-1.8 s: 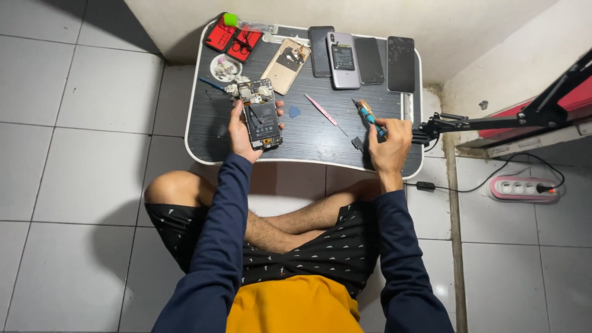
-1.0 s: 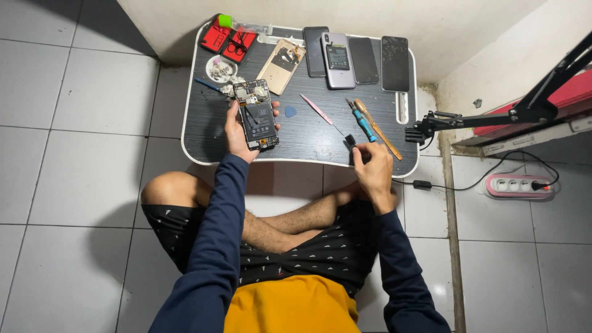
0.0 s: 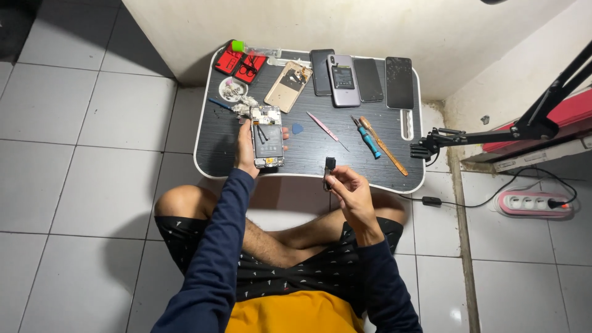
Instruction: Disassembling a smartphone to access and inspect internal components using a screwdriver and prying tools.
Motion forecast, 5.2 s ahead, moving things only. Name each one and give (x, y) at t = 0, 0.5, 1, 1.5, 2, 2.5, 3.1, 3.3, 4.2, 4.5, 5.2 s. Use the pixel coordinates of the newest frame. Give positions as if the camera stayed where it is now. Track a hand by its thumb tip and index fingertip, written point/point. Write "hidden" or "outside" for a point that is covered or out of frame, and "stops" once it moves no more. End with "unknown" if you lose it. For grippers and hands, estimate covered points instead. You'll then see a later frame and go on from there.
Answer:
small black phone speaker module: (329, 169) (322, 175) (314, 180) (314, 182) (303, 175) (231, 125) (248, 127) (279, 136) (327, 155) (332, 156) (324, 154)
orange toothbrush: (383, 146) (383, 146) (383, 146) (383, 146) (383, 146) (383, 146) (383, 146) (383, 146) (385, 140) (387, 140) (350, 156)
left hand: (249, 119)/(275, 120) (256, 129)/(253, 131) (284, 152)/(289, 160) (296, 180)/(302, 182) (292, 178)/(294, 172) (221, 131)/(223, 129) (236, 133)/(237, 126) (266, 142)/(267, 135) (323, 161)/(321, 151) (322, 171)/(324, 157) (318, 180)/(325, 163)
right hand: (329, 178)/(330, 172) (321, 185)/(322, 174) (327, 180)/(321, 182) (319, 186)/(327, 173) (307, 185)/(317, 169) (311, 155)/(312, 148) (382, 148)/(384, 147) (382, 148)/(384, 149) (384, 148)/(389, 148) (384, 149)/(386, 145) (359, 163)/(358, 165)

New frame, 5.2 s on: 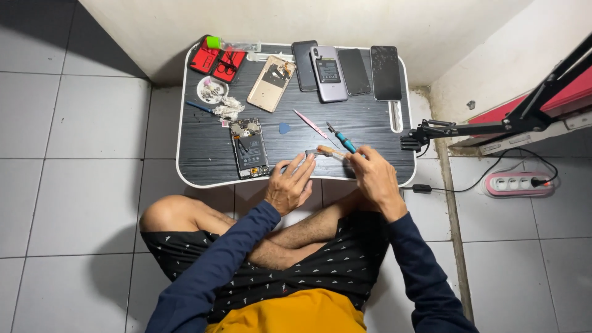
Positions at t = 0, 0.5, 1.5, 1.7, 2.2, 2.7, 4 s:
orange toothbrush: (344, 158) (332, 168) (344, 179) (334, 170) (327, 157) (327, 156) (371, 201)
left hand: (310, 180)/(316, 162) (309, 180)/(315, 163) (310, 180)/(315, 162) (310, 179)/(314, 161) (309, 179)/(314, 160) (308, 179)/(314, 160) (315, 161)/(316, 149)
right hand: (351, 160)/(350, 162) (339, 177)/(334, 173) (348, 188)/(343, 185) (340, 177)/(336, 173) (330, 165)/(326, 161) (330, 162)/(328, 161) (366, 195)/(363, 190)

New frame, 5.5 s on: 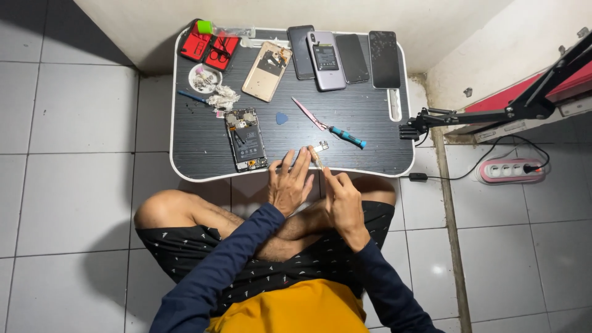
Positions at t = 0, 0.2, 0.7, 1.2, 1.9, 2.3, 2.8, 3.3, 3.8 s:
orange toothbrush: (323, 168) (322, 169) (321, 166) (335, 161) (333, 161) (329, 164) (338, 160) stops
right hand: (328, 182)/(323, 170) (328, 181)/(323, 172) (329, 180)/(323, 171) (340, 172)/(335, 164) (339, 175)/(333, 162) (335, 176)/(329, 170) (342, 171)/(337, 159) stops

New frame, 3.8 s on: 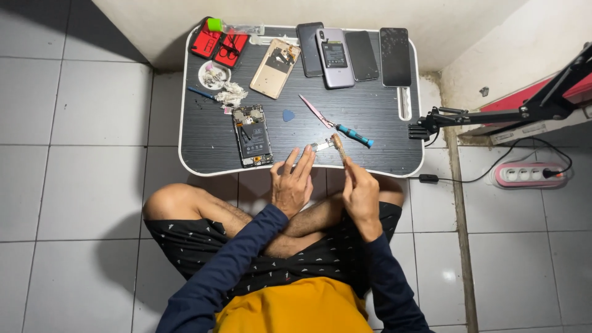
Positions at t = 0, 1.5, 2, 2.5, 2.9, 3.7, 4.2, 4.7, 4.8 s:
orange toothbrush: (344, 156) (345, 159) (345, 157) (343, 159) (331, 162) (328, 164) (327, 163) (328, 164) (344, 158)
right hand: (348, 172)/(345, 158) (350, 173)/(344, 159) (350, 171)/(346, 157) (349, 172)/(344, 158) (340, 179)/(334, 164) (337, 178)/(328, 164) (337, 179)/(328, 164) (336, 181)/(328, 165) (350, 171)/(344, 157)

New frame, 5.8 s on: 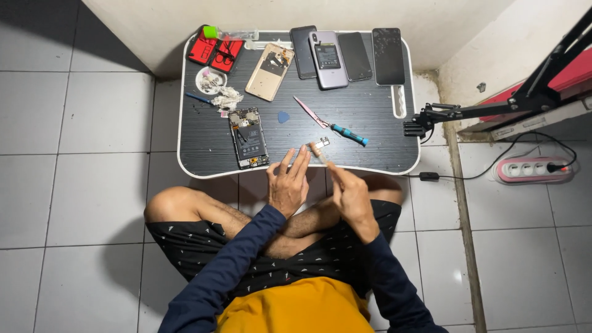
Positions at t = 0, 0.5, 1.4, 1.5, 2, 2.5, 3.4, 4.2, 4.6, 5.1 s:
small black phone speaker module: (319, 144) (319, 146) (315, 146) (315, 145) (317, 146) (316, 148) (291, 153) (278, 169) (276, 174) (275, 180)
orange toothbrush: (327, 163) (322, 166) (335, 160) (331, 161) (345, 157) (346, 171) (323, 144) (328, 148) stops
left hand: (302, 175)/(310, 153) (302, 176)/(309, 154) (302, 176)/(309, 153) (302, 176)/(310, 153) (305, 176)/(309, 154) (310, 156)/(305, 150) (282, 163)/(281, 166) (276, 189)/(272, 190) (265, 186)/(264, 180) (260, 182)/(262, 177)
right hand: (335, 179)/(326, 164) (331, 182)/(323, 166) (341, 173)/(336, 160) (340, 177)/(333, 162) (350, 171)/(347, 156) (353, 182)/(344, 171) (328, 152)/(327, 149) (277, 179)/(274, 175) (276, 184)/(272, 182) (290, 190)/(278, 179)

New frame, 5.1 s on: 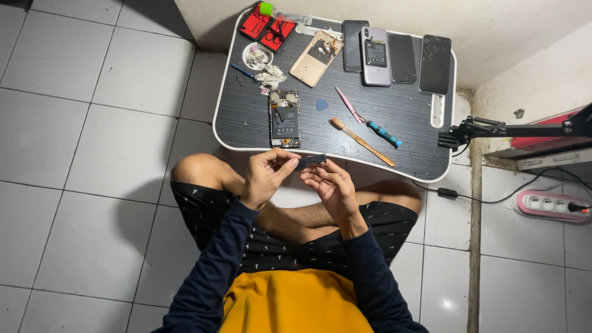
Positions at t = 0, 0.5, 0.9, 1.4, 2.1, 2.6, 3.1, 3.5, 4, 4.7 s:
small black phone speaker module: (311, 161) (285, 144) (283, 142) (287, 139) (287, 139) (288, 139) (289, 137) stops
left hand: (298, 160)/(300, 155) (274, 143)/(271, 139) (276, 148)/(273, 135) (279, 147)/(276, 137) (278, 148)/(274, 139) (278, 146)/(273, 140) (279, 143)/(277, 137) (279, 143)/(281, 136) stops
right hand: (322, 174)/(312, 161) (295, 152)/(293, 141) (294, 146)/(293, 136) (300, 144)/(299, 133) (302, 142)/(302, 133) (302, 139)/(302, 135) (305, 140)/(303, 136) (305, 145)/(300, 136) (304, 144)/(296, 135) (307, 140)/(299, 131)

